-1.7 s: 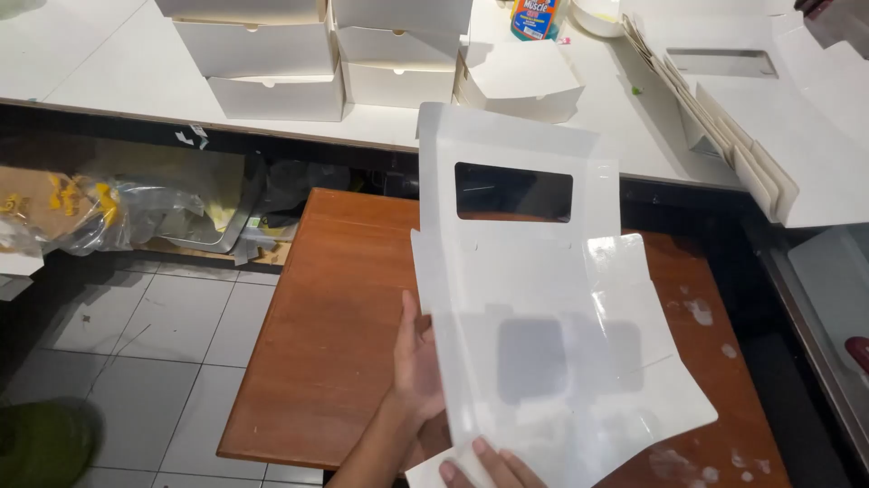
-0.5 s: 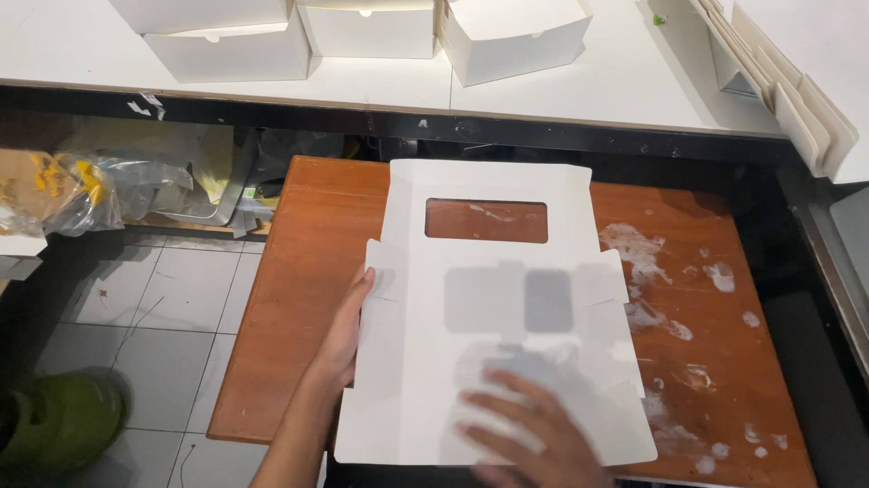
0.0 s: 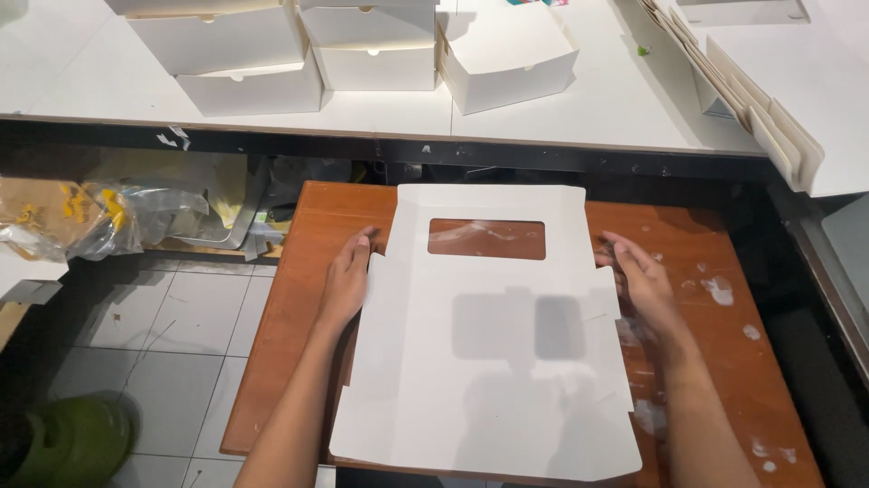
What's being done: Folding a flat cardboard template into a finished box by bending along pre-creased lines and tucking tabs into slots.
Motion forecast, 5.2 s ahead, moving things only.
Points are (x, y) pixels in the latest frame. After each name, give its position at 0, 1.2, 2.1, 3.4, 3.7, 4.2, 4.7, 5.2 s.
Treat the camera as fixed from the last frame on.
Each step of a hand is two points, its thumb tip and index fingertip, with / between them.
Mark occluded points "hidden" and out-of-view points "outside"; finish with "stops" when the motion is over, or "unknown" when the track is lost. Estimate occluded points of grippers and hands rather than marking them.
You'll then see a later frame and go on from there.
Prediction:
white cardboard box template with window: (486, 319) (491, 329) (485, 339) (487, 345) (485, 345) (485, 352) stops
left hand: (362, 238)/(375, 230) (396, 260)/(397, 250) (396, 248)/(410, 257) (418, 252)/(415, 268) (404, 254)/(407, 237) (388, 256)/(394, 237) (394, 254)/(387, 258) (381, 258)/(380, 256)
right hand: (620, 249)/(605, 236) (591, 268)/(593, 257) (573, 255)/(544, 263) (557, 272)/(552, 276) (570, 267)/(552, 265) (582, 260)/(563, 247) (557, 228)/(549, 209) (426, 221)/(406, 199)

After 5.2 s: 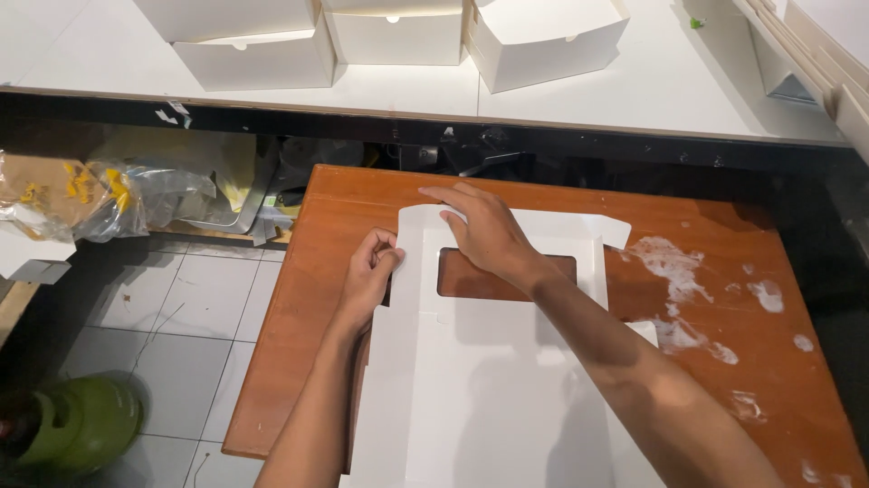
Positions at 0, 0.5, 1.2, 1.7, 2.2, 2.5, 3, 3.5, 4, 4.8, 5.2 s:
white cardboard box template with window: (502, 363) (504, 373) (506, 379) (498, 353) (491, 357) (497, 352) (499, 340) (504, 343) (505, 337) (501, 329) (503, 327)
left hand: (397, 252)/(395, 250) (399, 255)/(396, 256) (402, 257)/(395, 255) (379, 240)/(377, 236) (372, 233)/(381, 224) (381, 244)/(395, 225) (380, 247)/(409, 252) (380, 316)/(408, 276) (381, 322)/(395, 282) (374, 298)/(394, 271) (392, 302)/(367, 251)
right hand: (449, 214)/(426, 188) (451, 218)/(430, 216) (431, 228)/(423, 222) (448, 267)/(418, 223) (498, 481)/(479, 435) outside/(490, 442) outside/(487, 431) (491, 485)/(488, 425) (512, 450)/(502, 400) (617, 378)/(626, 334) (620, 388)/(623, 328)

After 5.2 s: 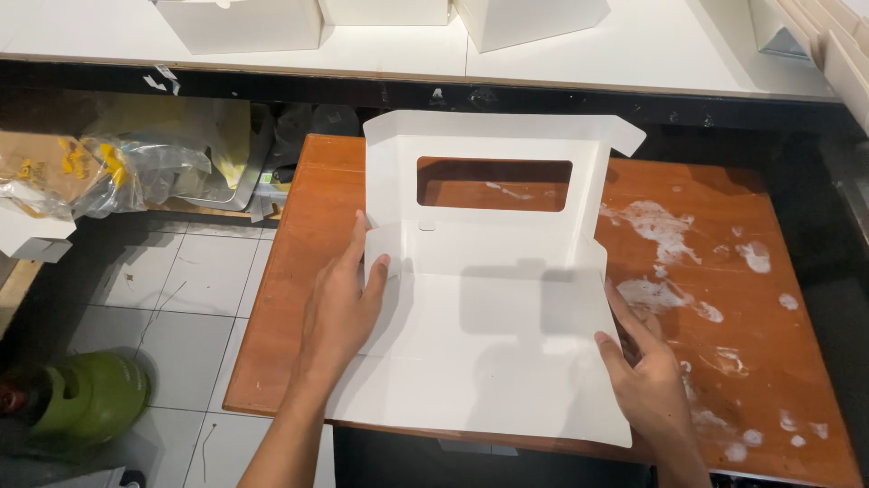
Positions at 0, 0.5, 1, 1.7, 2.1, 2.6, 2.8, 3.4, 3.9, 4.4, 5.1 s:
white cardboard box template with window: (489, 282) (473, 288) (466, 304) (465, 309) (461, 316) (457, 318) (457, 315) (462, 315) (493, 289) (499, 295) (507, 293)
left hand: (381, 260)/(356, 212) (589, 275)/(609, 276) (564, 248)/(570, 259) (558, 339)/(596, 323) (563, 365)/(607, 342) (569, 366)/(561, 356) (544, 363)/(531, 343) (338, 315)/(349, 316) (402, 276)/(394, 255) (419, 294)/(403, 251) (421, 302)/(411, 248)
right hand: (602, 338)/(607, 282) (596, 340)/(595, 291) (604, 355)/(604, 319) (598, 338)/(592, 320) (600, 324)/(593, 299) (576, 333)/(567, 317) (574, 335)/(569, 322) (579, 326)/(575, 309) (615, 283)/(609, 276) (611, 288)/(621, 262) (439, 323)/(440, 292)

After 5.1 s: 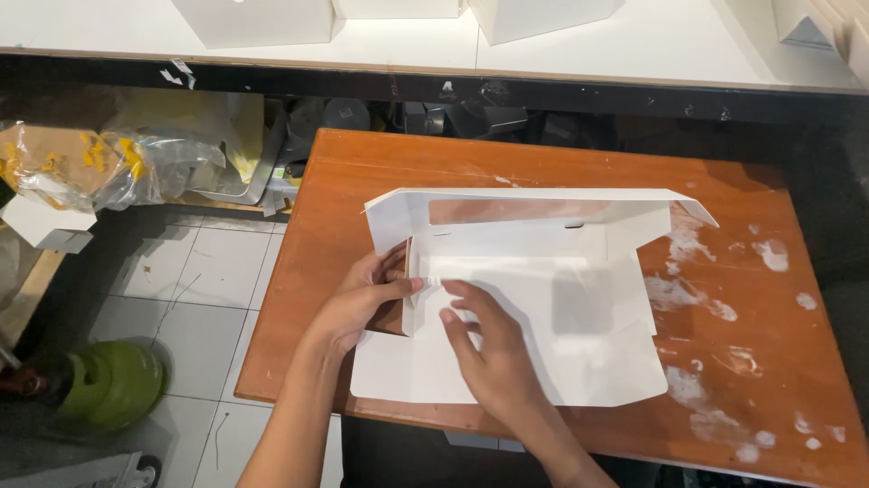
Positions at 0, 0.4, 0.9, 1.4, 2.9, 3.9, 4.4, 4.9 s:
white cardboard box template with window: (516, 285) (515, 280) (511, 277) (507, 281) (507, 279) (502, 262) stops
left hand: (429, 292)/(420, 239) (421, 297)/(411, 246) (405, 285)/(402, 241) (400, 275)/(397, 266) (380, 263)/(380, 249) (380, 265)/(376, 246) (382, 273)/(379, 272) (372, 275)/(371, 276)
right hand: (447, 313)/(448, 282) (412, 261)/(413, 256) (414, 262)/(416, 254) (400, 279)/(414, 263) (426, 278)/(421, 268) (394, 274)/(419, 247) (408, 274)/(416, 257) (396, 291)/(406, 276)

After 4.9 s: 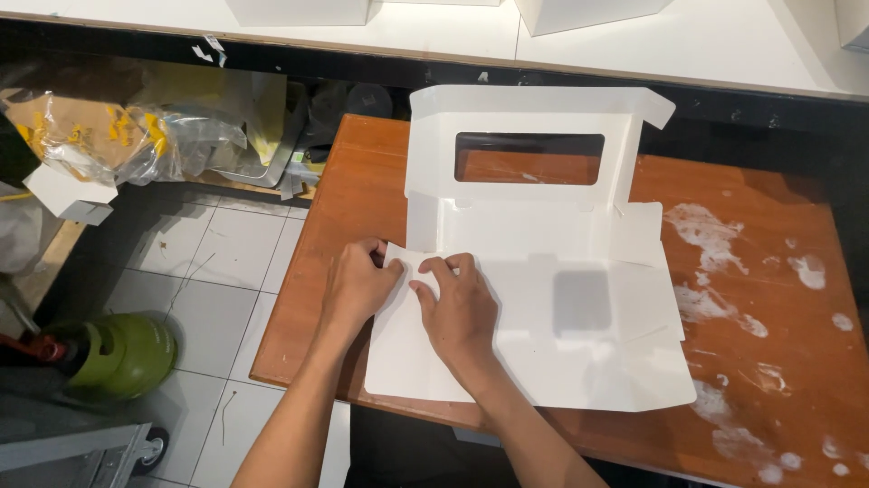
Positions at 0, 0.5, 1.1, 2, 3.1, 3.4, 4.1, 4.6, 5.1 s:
white cardboard box template with window: (523, 260) (524, 255) (524, 257) (521, 261) (520, 278) stops
left hand: (394, 266)/(393, 268) (392, 268)/(391, 272) (398, 266)/(398, 276) (404, 262)/(401, 266) (411, 273)/(421, 267) (414, 274)/(411, 275) stops
right hand: (419, 284)/(429, 269) (421, 289)/(417, 270) (416, 299)/(415, 271) (432, 237)/(428, 219) (434, 276)/(434, 270) (426, 278)/(425, 272) (424, 278)/(425, 271) (413, 275)/(417, 269) (418, 265)/(423, 267)

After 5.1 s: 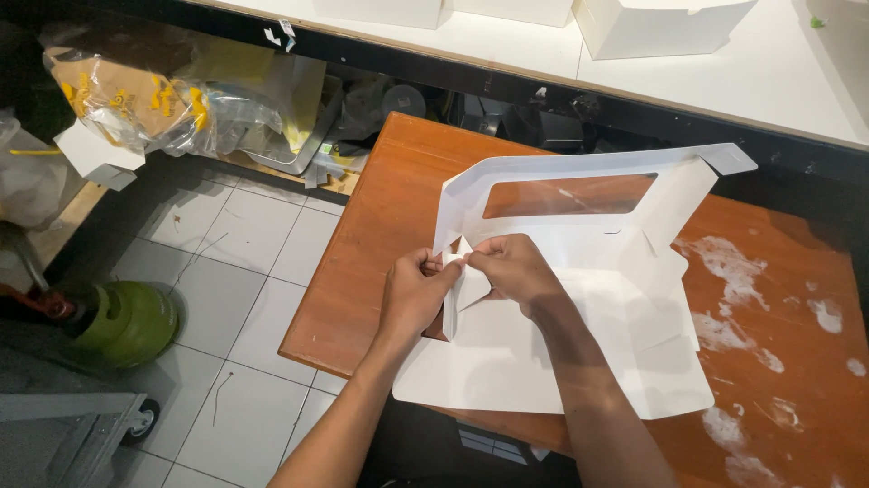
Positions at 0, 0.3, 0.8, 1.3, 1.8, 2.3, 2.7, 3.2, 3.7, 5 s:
white cardboard box template with window: (559, 281) (562, 280) (563, 283) (558, 283) (561, 285) (562, 286) (561, 288) (560, 287) (565, 286) (542, 275)
left hand: (462, 268)/(453, 276) (461, 268)/(458, 277) (454, 268)/(452, 274) (442, 273)/(440, 278) (457, 289)/(458, 257) (469, 316)/(456, 266) (470, 322)/(457, 265) (467, 323)/(457, 263) (468, 312)/(462, 262) (422, 254)/(400, 275)
right hand: (465, 261)/(465, 265) (479, 263)/(476, 262) (466, 269)/(473, 268) (478, 264)/(479, 277) (478, 263)/(480, 278) (482, 266)/(488, 273) (469, 265)/(471, 274) (463, 269)/(450, 274) (464, 265)/(454, 275) (420, 326)/(420, 283)

